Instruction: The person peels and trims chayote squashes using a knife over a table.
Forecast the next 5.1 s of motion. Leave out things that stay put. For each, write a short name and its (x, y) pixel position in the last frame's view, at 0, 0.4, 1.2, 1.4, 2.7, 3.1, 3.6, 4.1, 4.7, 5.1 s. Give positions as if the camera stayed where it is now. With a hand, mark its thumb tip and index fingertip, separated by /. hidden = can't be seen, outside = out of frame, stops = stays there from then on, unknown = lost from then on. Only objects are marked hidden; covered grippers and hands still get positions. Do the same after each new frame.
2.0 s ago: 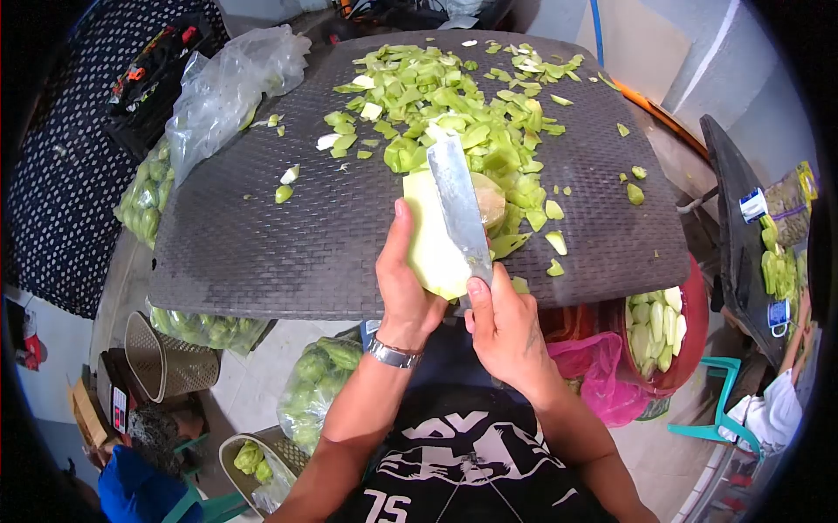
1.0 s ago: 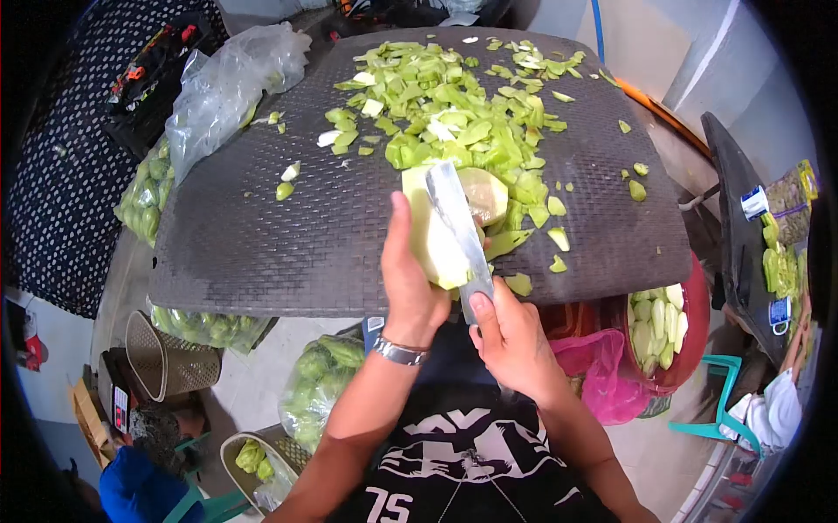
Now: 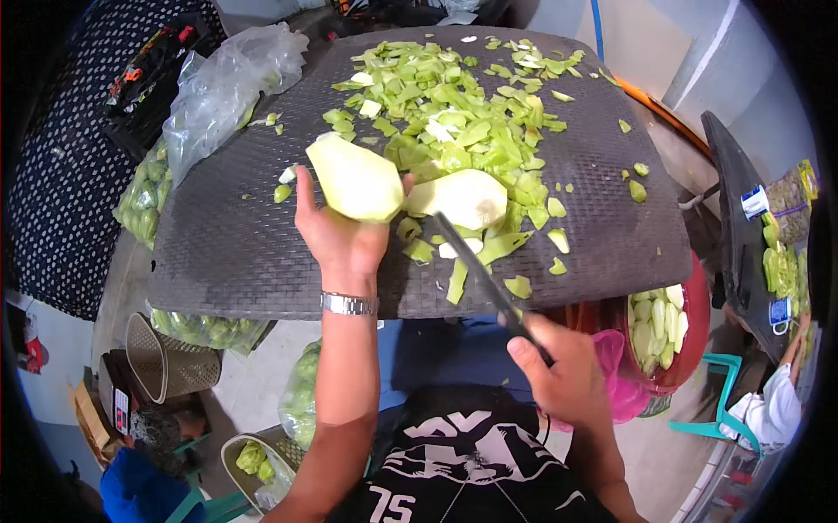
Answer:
large steel knife: (487, 284) (420, 275) (414, 269) (440, 296) (454, 294) (454, 291) (452, 295) (444, 300) (435, 291) (439, 288)
peeled chayote half: (356, 179) (388, 201) (380, 214) (360, 218) (387, 220) (389, 234) (390, 245) (379, 245) (375, 241) (390, 241)
left hand: (302, 171)/(347, 145) (314, 186)/(382, 160) (298, 211)/(369, 172) (302, 196)/(356, 176) (290, 211)/(388, 179) (294, 247)/(385, 187) (303, 277)/(378, 194) (343, 278)/(363, 196) (286, 266)/(365, 202) (303, 239)/(386, 204)
right hand: (512, 340)/(514, 320) (442, 323)/(485, 294) (438, 309)/(477, 285) (465, 336)/(507, 324) (474, 332)/(512, 327) (472, 328)/(513, 322) (472, 333)/(512, 327) (464, 332)/(501, 328) (461, 324)/(500, 319) (463, 315)/(499, 311)

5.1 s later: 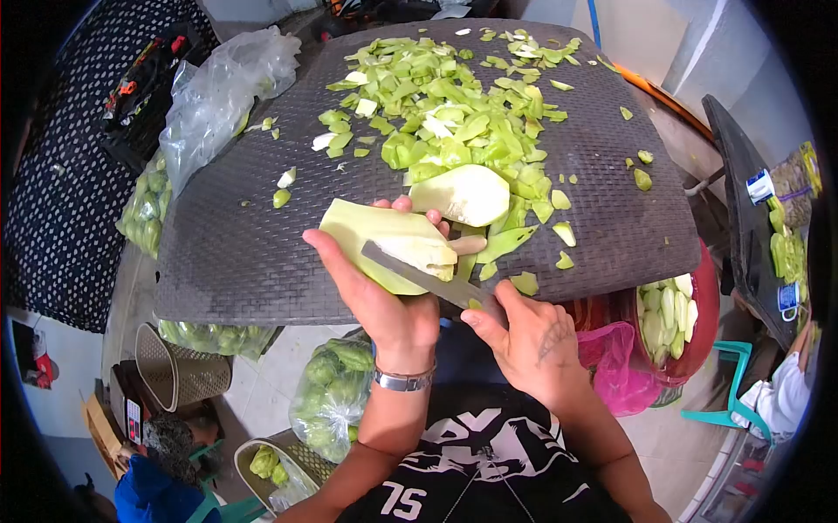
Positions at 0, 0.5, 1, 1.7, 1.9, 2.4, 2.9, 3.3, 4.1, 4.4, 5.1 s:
large steel knife: (443, 289) (484, 283) (487, 267) (491, 284) (486, 283) (485, 274) (481, 275) (475, 265) (432, 216) (443, 260) (434, 267)
peeled chayote half: (389, 243) (380, 218) (403, 220) (409, 228) (409, 227) (429, 234) (431, 231) (421, 210) (356, 196) (353, 196) (369, 210)
left hand: (300, 246)/(383, 205) (315, 211)/(371, 177) (347, 191)/(399, 166) (355, 196)/(407, 178) (349, 196)/(411, 178) (378, 199)/(433, 186) (380, 197)/(441, 190) (376, 167)/(419, 160) (311, 170)/(343, 158) (307, 174)/(344, 157) (326, 193)/(356, 174)
right hand: (468, 316)/(505, 310) (514, 309)/(490, 348) (522, 316)/(515, 282) (531, 330)/(521, 289) (520, 331)/(512, 295) (508, 322)/(501, 289) (501, 322)/(495, 291) (489, 278)/(465, 270) (452, 260)/(455, 239) (465, 304)/(471, 294) (458, 316)/(465, 306)

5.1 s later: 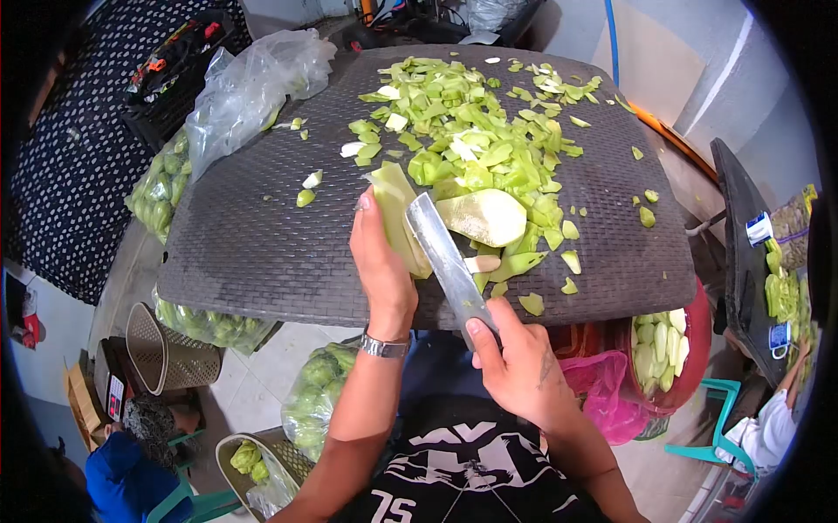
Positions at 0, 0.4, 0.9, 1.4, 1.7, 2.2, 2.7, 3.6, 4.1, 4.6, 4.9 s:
large steel knife: (456, 278) (459, 281) (488, 266) (465, 277) (466, 284) (482, 296) (479, 306) (465, 290) (467, 298) (492, 279) (478, 254)
peeled chayote half: (399, 220) (399, 220) (398, 209) (396, 218) (402, 223) (429, 232) (432, 222) (403, 202) (406, 201) (400, 206) (399, 209)
left hand: (363, 198)/(390, 184) (382, 208)/(382, 182) (373, 184)/(382, 170) (358, 192)/(387, 181) (366, 192)/(402, 183) (403, 192)/(435, 193) (406, 183)/(436, 183) (389, 176)/(402, 168) (379, 173)/(401, 165) (374, 172)/(396, 171) (366, 177)/(393, 173)
right hand: (474, 325)/(480, 318) (473, 329)/(470, 331) (508, 315)/(518, 305) (484, 320)/(496, 321) (481, 328)/(494, 330) (501, 335)/(509, 342) (494, 342)/(489, 353) (480, 316)/(474, 328) (477, 325)/(471, 340) (500, 273)/(487, 296) (502, 291)/(510, 296)

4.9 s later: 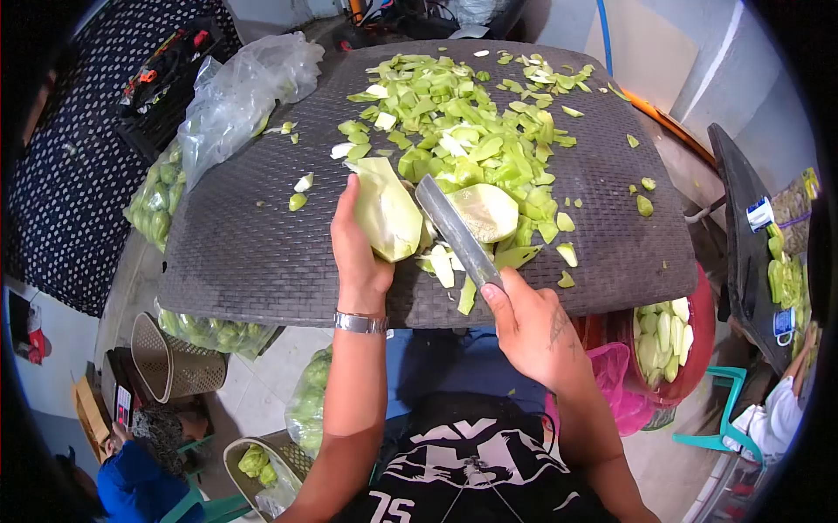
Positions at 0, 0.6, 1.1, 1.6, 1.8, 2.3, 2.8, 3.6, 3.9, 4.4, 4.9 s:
large steel knife: (469, 251) (463, 264) (463, 291) (471, 257) (472, 265) (463, 306) (470, 283) (489, 295) (488, 226) (446, 192) (430, 179)
peeled chayote half: (388, 209) (400, 219) (402, 217) (407, 232) (407, 235) (398, 230) (401, 232) (384, 221) (410, 238) (396, 251) (394, 264)
left hand: (352, 179)/(381, 173) (375, 182)/(408, 177) (381, 185)/(408, 182) (380, 193)/(410, 195) (382, 200)/(407, 200) (377, 196)/(405, 196) (371, 199)/(393, 189) (356, 198)/(369, 177) (364, 208)/(403, 194) (368, 220)/(390, 209) (390, 259)/(393, 223)
right hand: (494, 289)/(503, 292) (484, 299)/(493, 303) (482, 313)/(474, 334) (488, 286)/(490, 299) (489, 301)/(499, 306) (487, 343)/(494, 354) (483, 317)/(485, 327) (505, 335)/(511, 341) (463, 287)/(498, 281) (421, 261)/(461, 245) (402, 242)/(438, 227)

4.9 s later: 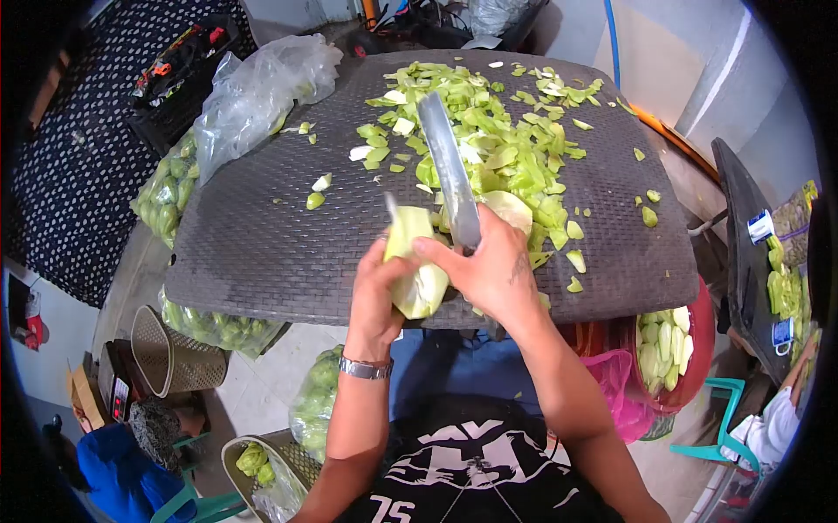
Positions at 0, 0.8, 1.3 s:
large steel knife: (454, 183) (673, 263) (737, 314)
peeled chayote half: (415, 263) (519, 270) hidden
left hand: (412, 258)/(414, 224) (523, 293)/(518, 246) (652, 369)/(651, 368)
right hand: (425, 242)/(459, 229) (635, 288)/(632, 296) (698, 329)/(692, 328)

